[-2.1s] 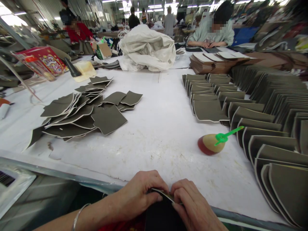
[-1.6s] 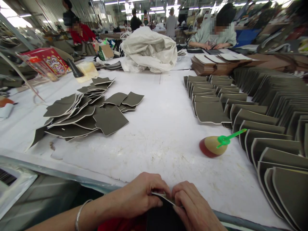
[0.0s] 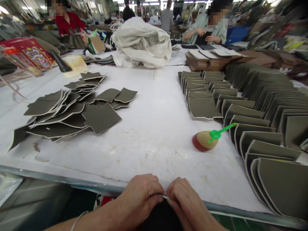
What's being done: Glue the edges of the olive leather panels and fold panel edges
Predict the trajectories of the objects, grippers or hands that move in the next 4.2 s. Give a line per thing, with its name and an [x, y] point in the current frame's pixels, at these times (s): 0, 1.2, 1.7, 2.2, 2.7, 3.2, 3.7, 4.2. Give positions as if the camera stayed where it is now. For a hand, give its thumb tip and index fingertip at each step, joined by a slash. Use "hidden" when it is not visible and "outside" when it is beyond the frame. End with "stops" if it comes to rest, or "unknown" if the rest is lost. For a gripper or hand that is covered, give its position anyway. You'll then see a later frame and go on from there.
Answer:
dark leather panel with white edge: [162, 216] [167, 217] [174, 215] [178, 215] [174, 208] [167, 205] [171, 206] [160, 203]
left hand: [160, 198]/[164, 205] [165, 196]/[165, 206] [166, 195]/[166, 206] [175, 195]/[172, 205] [171, 193]/[173, 196] [165, 189]/[167, 197] [163, 194]/[160, 194] [154, 188]/[159, 188]
right hand: [172, 196]/[170, 206] [166, 199]/[171, 204] [185, 200]/[192, 211] [185, 198]/[193, 209] [184, 193]/[189, 200] [170, 186]/[172, 194] [187, 197]/[198, 208] [165, 189]/[162, 189]

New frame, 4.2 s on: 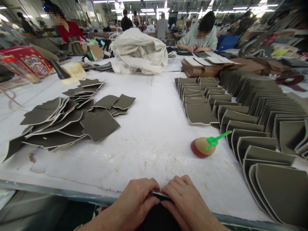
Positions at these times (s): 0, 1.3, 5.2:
right hand: [166, 200]/[163, 200] [177, 201]/[182, 213] unknown

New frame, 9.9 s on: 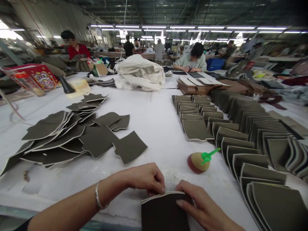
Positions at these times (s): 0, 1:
large olive leather panel: [165, 214] [165, 226]
right hand: [177, 199]/[179, 202] [179, 211]/[178, 221]

